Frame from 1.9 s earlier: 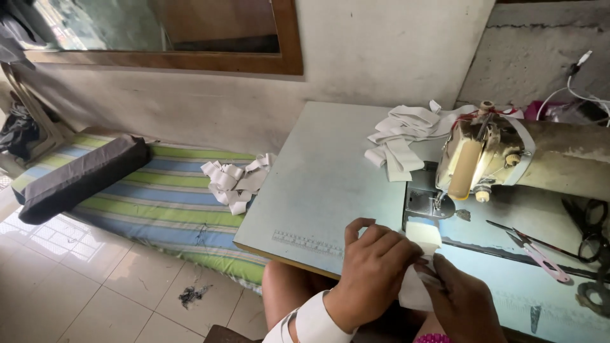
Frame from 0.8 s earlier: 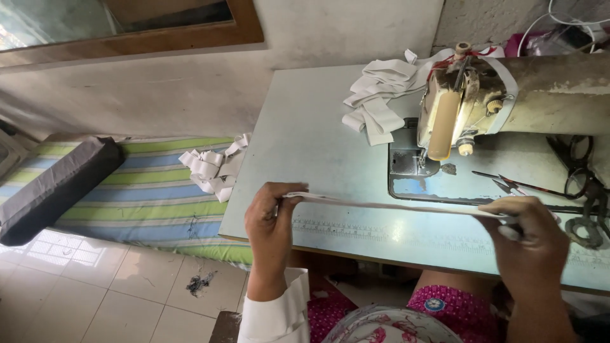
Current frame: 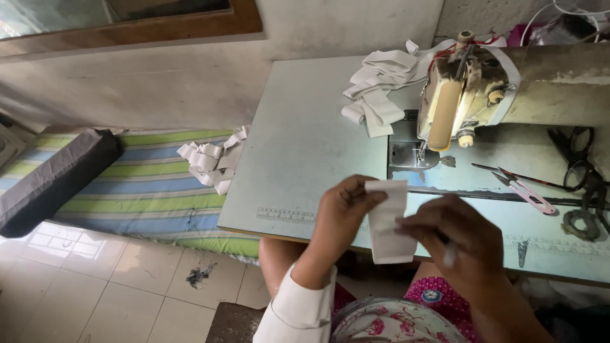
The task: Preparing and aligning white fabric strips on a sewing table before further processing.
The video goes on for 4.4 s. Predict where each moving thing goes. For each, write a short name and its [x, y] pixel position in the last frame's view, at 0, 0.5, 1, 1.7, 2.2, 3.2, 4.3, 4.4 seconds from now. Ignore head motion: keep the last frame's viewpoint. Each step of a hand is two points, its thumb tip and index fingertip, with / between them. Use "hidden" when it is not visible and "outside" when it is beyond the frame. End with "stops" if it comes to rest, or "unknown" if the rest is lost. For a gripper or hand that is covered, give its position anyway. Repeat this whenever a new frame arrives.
white elastic fabric loop: [390, 221] [397, 230] [355, 199] [340, 180] [358, 193] [345, 185] [367, 192] [368, 198]
clear ballpoint pen with black tip: [450, 253] [461, 231] [367, 260] [409, 286] [401, 266] [412, 272] [464, 264] [456, 263]
left hand: [380, 195]/[378, 193] [382, 208]/[395, 211] [328, 178]/[334, 185] [321, 159]/[327, 158] [340, 175]/[345, 174] [326, 163]/[333, 164] [351, 167]/[348, 154] [354, 167]/[354, 156]
right hand: [400, 235]/[402, 223] [409, 210]/[414, 201] [363, 239]/[375, 238] [409, 297]/[419, 289] [385, 262]/[390, 256] [410, 272]/[416, 272] [456, 263]/[455, 253] [461, 276]/[447, 258]

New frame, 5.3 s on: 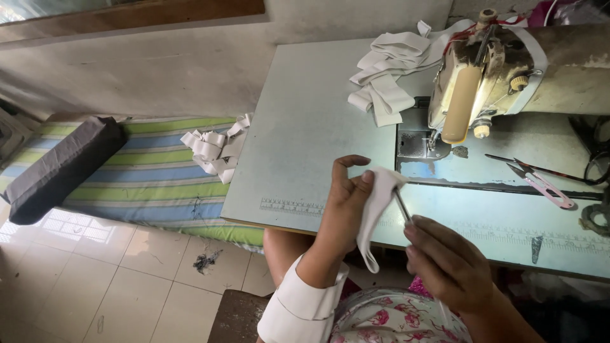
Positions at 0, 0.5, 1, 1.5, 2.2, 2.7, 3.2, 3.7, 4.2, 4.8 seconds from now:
white elastic fabric loop: [376, 210] [364, 129] [388, 75] hidden hidden hidden hidden hidden hidden hidden
white elastic fabric loop: hidden hidden [323, 228] [444, 210] [390, 259] hidden hidden hidden hidden hidden
clear ballpoint pen with black tip: [417, 238] [490, 218] hidden hidden [411, 216] [518, 196] stops
left hand: [368, 172]/[367, 165] [355, 108]/[345, 96] [357, 87]/[354, 81] [422, 219]/[426, 199] [373, 181]/[368, 162] [301, 182]/[286, 170] [310, 184]/[292, 169] [308, 188]/[286, 172] [301, 189]/[281, 170] [307, 185]/[289, 169]
right hand: [410, 251]/[415, 248] [467, 217]/[460, 219] [354, 227]/[366, 225] [455, 175]/[447, 199] [419, 231]/[414, 202] [490, 189]/[489, 167] unknown

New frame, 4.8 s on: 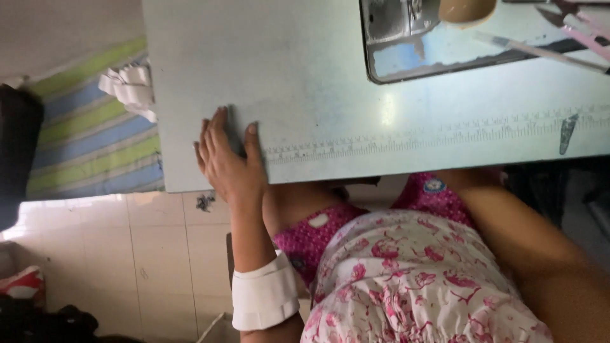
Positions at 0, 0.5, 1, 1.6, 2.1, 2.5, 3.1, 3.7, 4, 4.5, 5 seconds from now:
white elastic fabric loop: hidden hidden [410, 164] [391, 120] [344, 142] [380, 112] [368, 101] [346, 118] [309, 125] [335, 126] [347, 184]
left hand: [256, 127]/[224, 111] [263, 135]/[237, 117] [406, 212]/[388, 164] [335, 118]/[346, 71] [340, 97]/[341, 83] [375, 138]/[365, 126] [390, 154]/[367, 112] [283, 107]/[274, 107] [156, 114]/[146, 114] [205, 127]/[203, 123] [245, 80]/[274, 83]
right hand: [427, 256]/[425, 233] [381, 172]/[377, 161] [451, 108]/[460, 126] [380, 163]/[370, 154] [374, 185]/[357, 170] [411, 109]/[380, 103] [387, 87]/[372, 92] [365, 165]/[376, 151] [435, 146]/[437, 126] [463, 134]/[467, 103] [438, 308]/[424, 302]

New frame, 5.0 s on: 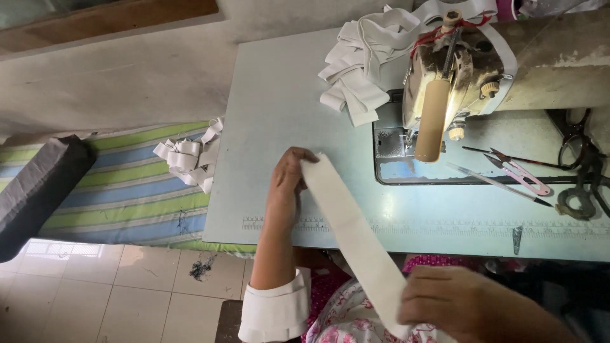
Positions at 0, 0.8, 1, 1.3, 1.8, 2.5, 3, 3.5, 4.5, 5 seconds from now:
white elastic fabric loop: [355, 238] [385, 213] [388, 214] [359, 197] [326, 171] [340, 171] [355, 188] [331, 180] [363, 195] [358, 194]
clear ballpoint pen with black tip: [502, 187] [502, 187] [502, 187] [502, 187] [483, 177] [413, 262] [402, 238] [429, 266] [406, 230] [417, 231]
left hand: [298, 158]/[314, 163] [372, 189]/[387, 182] [375, 199]/[389, 192] [342, 185]/[355, 185] [293, 150]/[305, 152] [319, 145]/[328, 144] [333, 164]/[341, 166] [312, 152]/[322, 155] [337, 170]/[352, 167] [338, 168]/[347, 170]
right hand: [417, 323]/[408, 326] [394, 192]/[395, 189] [395, 192]/[397, 189] [362, 213]/[370, 216] [473, 186]/[479, 177] [403, 274]/[418, 267] [384, 235]/[394, 230] [431, 275]/[441, 268] [386, 222]/[392, 221] [400, 221]/[411, 219]

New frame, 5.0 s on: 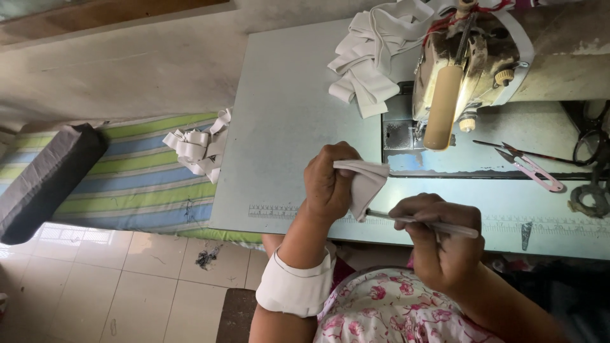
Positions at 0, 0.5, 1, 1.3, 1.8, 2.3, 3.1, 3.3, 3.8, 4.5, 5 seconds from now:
white elastic fabric loop: [366, 185] [357, 179] [367, 202] [364, 205] [349, 202] [340, 121] [348, 48] stops
white elastic fabric loop: hidden hidden hidden hidden hidden hidden [359, 199] [407, 195] [377, 211] [337, 200] [333, 225]
clear ballpoint pen with black tip: [424, 224] [463, 255] [427, 243] [400, 233] [414, 241] [456, 267] [427, 189] [449, 204] [418, 198] [429, 250] [460, 255]
left hand: [346, 160]/[355, 163] [340, 147]/[341, 133] [358, 164]/[359, 149] [355, 164]/[353, 151] [343, 164]/[345, 163] [326, 94]/[326, 89] [389, 154]/[394, 154] [344, 179]/[375, 161] [390, 194]/[366, 166] [244, 190]/[245, 185] [219, 234]/[225, 229]
right hand: [407, 215]/[419, 212] [452, 256]/[455, 241] [404, 240]/[406, 229] [383, 257]/[389, 248] [395, 255]/[401, 243] [431, 246]/[429, 250] [410, 180]/[415, 183] [430, 193]/[437, 198] [388, 197]/[405, 197] [395, 237]/[406, 224] [419, 222]/[426, 214]

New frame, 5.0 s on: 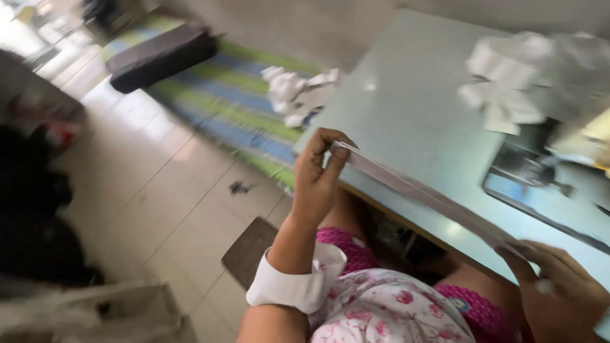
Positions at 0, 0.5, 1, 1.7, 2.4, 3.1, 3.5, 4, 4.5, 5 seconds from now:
white elastic fabric loop: [429, 198] [306, 226] [359, 188] [458, 197] [428, 153] [449, 143] [455, 151] [456, 153] [447, 137] [453, 142]
clear ballpoint pen with black tip: [545, 285] hidden hidden [529, 220] [435, 217] [449, 244] [452, 220] [470, 219] [493, 247] [483, 243]
left hand: [343, 145]/[348, 145] [252, 234]/[249, 225] [348, 139]/[345, 121] [460, 170]/[472, 177] [412, 123]/[418, 120] [439, 115]/[445, 110] [449, 126]/[454, 122] [447, 129]/[455, 124] [440, 105]/[445, 109] [448, 110]/[451, 116]

